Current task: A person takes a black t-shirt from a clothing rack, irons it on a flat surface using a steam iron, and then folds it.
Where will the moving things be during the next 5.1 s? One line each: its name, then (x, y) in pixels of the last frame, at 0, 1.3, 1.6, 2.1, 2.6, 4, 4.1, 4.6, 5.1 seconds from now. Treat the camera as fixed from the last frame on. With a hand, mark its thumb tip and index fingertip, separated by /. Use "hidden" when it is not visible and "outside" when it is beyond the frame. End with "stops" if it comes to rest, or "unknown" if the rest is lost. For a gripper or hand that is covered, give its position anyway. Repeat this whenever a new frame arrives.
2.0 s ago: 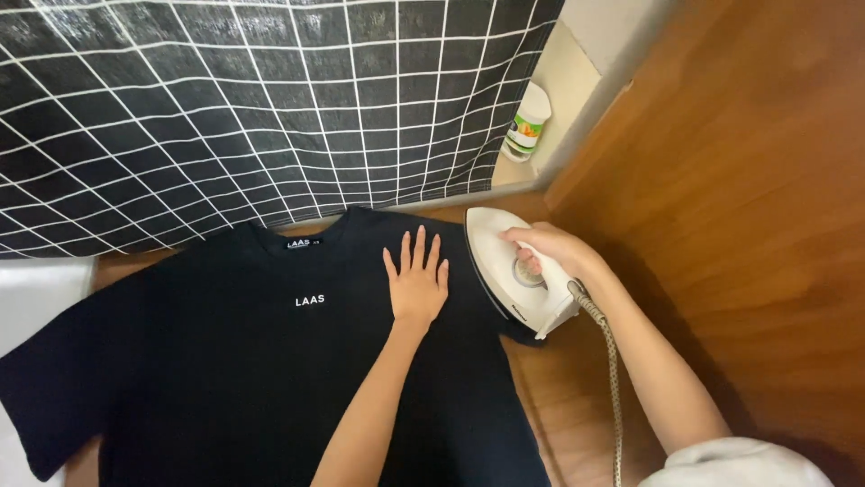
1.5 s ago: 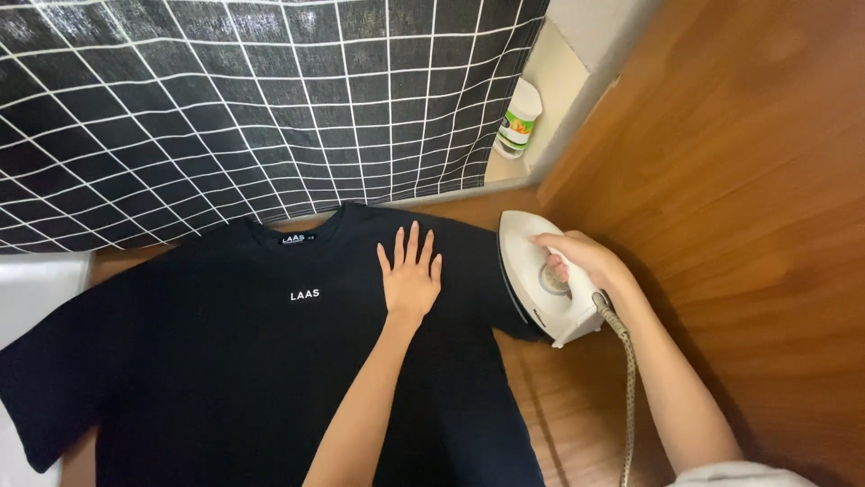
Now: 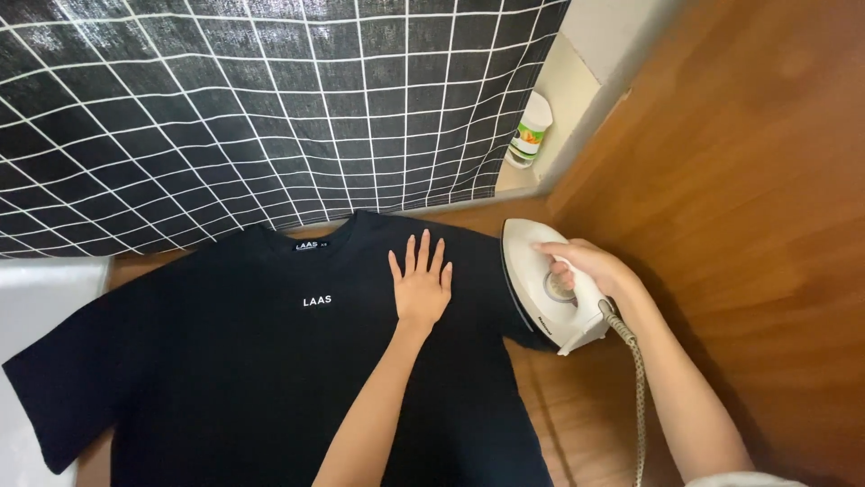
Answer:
white steam iron: (553, 285) (562, 299) (603, 476) outside outside outside outside outside outside
left hand: (450, 264)/(442, 241) (407, 281)/(414, 265) (354, 398)/(369, 380) outside outside outside outside outside outside
right hand: (534, 248)/(546, 258) (544, 270)/(553, 275) (599, 425)/(589, 425) outside outside outside outside outside outside

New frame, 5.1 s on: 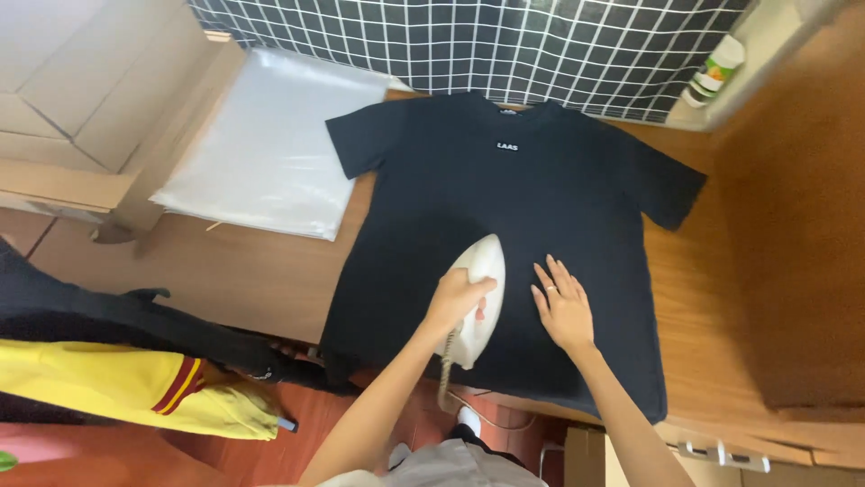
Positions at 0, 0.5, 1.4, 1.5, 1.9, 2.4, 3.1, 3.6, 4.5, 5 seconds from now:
white steam iron: (473, 299) (344, 297) (467, 256) (436, 250) (368, 244) (469, 217) (402, 188) (452, 169) (414, 157) (477, 140)
left hand: (493, 284)/(484, 296) (353, 278)/(347, 294) (487, 237)/(476, 258) (449, 232)/(440, 258) (375, 222)/(365, 234) (486, 196)/(474, 219) (417, 168)/(402, 189) (473, 146)/(454, 165) (422, 135)/(415, 151) (497, 120)/(485, 144)
right hand: (534, 289)/(535, 266) (533, 291)/(533, 269) (517, 247)/(521, 224) (516, 246)/(519, 225) (517, 245)/(518, 224) (522, 226)/(519, 217) (510, 202)/(514, 183) (522, 176)/(530, 155) (520, 165)/(529, 148) (516, 142)/(515, 127)

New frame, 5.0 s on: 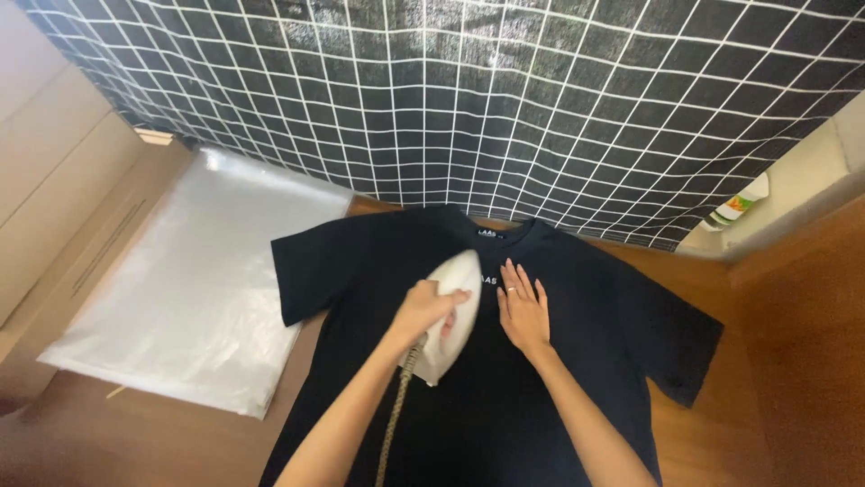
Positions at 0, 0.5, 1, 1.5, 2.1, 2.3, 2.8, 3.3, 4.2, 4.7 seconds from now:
white steam iron: (445, 317) (438, 287) (377, 281) (424, 283) (412, 256) (393, 256) (352, 258) (416, 288) (355, 269) (306, 283)
left hand: (471, 295)/(457, 318) (455, 268)/(445, 289) (390, 256)/(384, 273) (441, 259)/(430, 273) (426, 231)/(420, 247) (407, 229)/(401, 246) (369, 232)/(363, 248) (435, 258)/(424, 277) (369, 240)/(359, 256) (320, 254)/(310, 274)
right hand: (500, 292)/(500, 269) (496, 290)/(500, 266) (495, 290)/(498, 267) (463, 283)/(460, 261) (462, 282)/(458, 261) (461, 283)/(458, 261) (461, 283)/(458, 261) (463, 283)/(459, 262) (460, 284)/(459, 263) (390, 310)/(389, 285)

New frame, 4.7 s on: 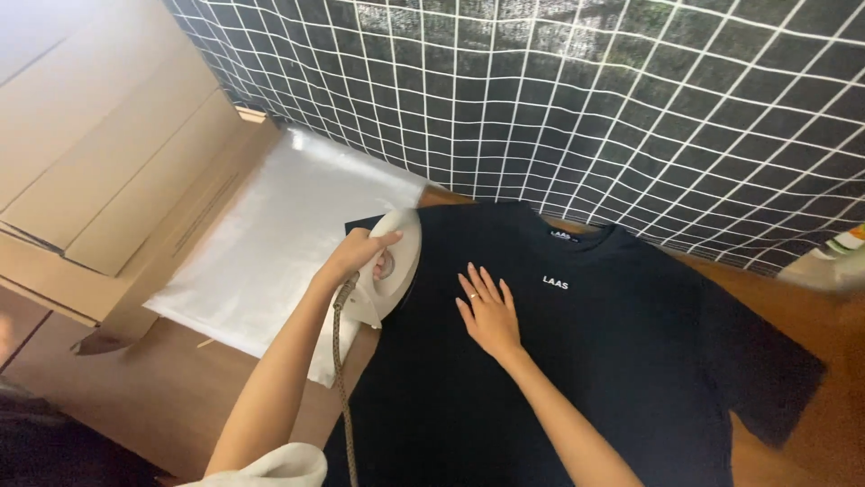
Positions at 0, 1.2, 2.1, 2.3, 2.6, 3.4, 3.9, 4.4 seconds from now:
white steam iron: (384, 266) (388, 253) (355, 248) (337, 254) (293, 277) (220, 410) (202, 391) (198, 431)
left hand: (400, 239)/(387, 258) (412, 240)/(394, 253) (369, 230)/(357, 240) (351, 235)/(339, 243) (300, 278)/(292, 297) (225, 423)/(233, 447) (218, 417)/(217, 438) (241, 477)/(216, 483)
right hand: (459, 302)/(459, 277) (457, 298)/(455, 275) (459, 297)/(457, 274) (459, 298)/(457, 275) (482, 318)/(481, 285) (550, 450)/(544, 415) (573, 471)/(564, 442) outside

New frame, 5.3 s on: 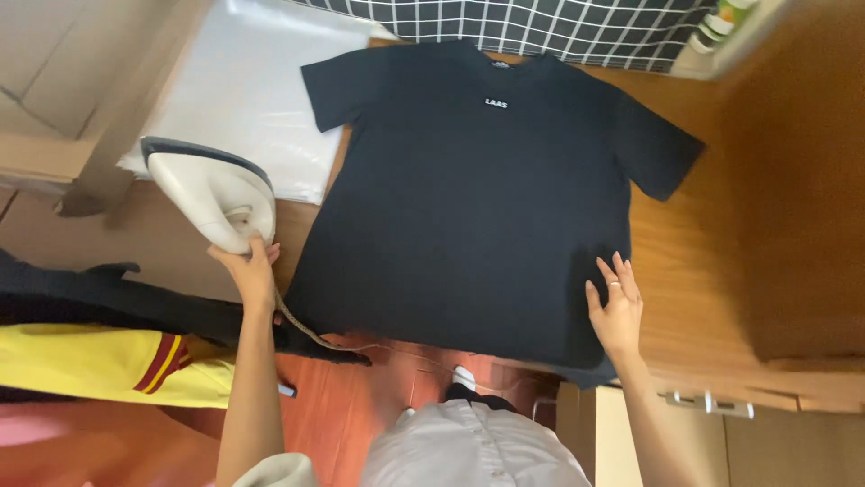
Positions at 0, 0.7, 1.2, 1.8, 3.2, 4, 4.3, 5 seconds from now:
left hand: (254, 234)/(224, 233) (290, 275)/(287, 272) (309, 267)/(300, 271) (287, 248)/(298, 261) (319, 200)/(319, 206) (318, 196)/(313, 206) (323, 199)/(313, 203) (315, 198)/(302, 203)
right hand: (591, 283)/(598, 260) (611, 335)/(634, 335) (622, 335)/(629, 343) (652, 319)/(647, 327) (638, 243)/(643, 244) (634, 237)/(642, 242) stops

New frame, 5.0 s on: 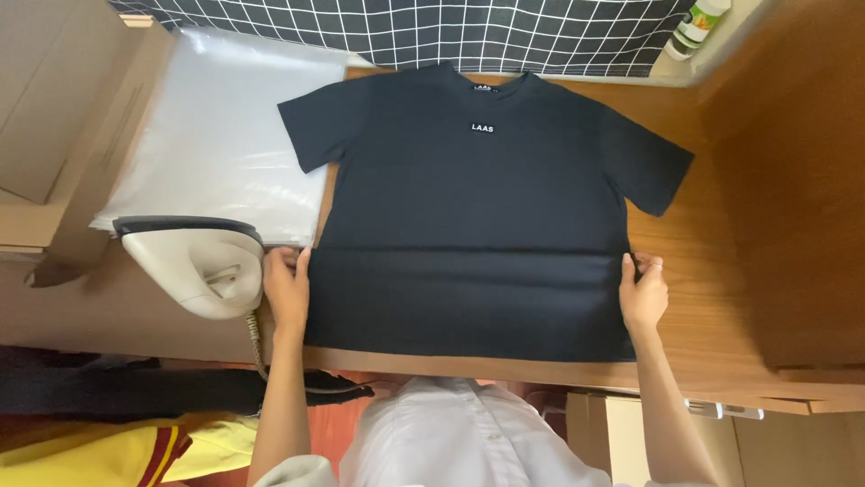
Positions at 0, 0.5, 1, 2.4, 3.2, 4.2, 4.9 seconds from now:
left hand: (305, 249)/(291, 254) (300, 256)/(296, 268) (310, 252)/(304, 251) (392, 265)/(378, 238) (408, 258)/(397, 235) (404, 274)/(396, 246) (380, 268)/(369, 243)
right hand: (629, 259)/(640, 260) (628, 259)/(638, 260) (627, 259)/(639, 261) (417, 285)/(417, 254) (578, 271)/(592, 250) (586, 275)/(596, 252) (598, 275)/(607, 262)

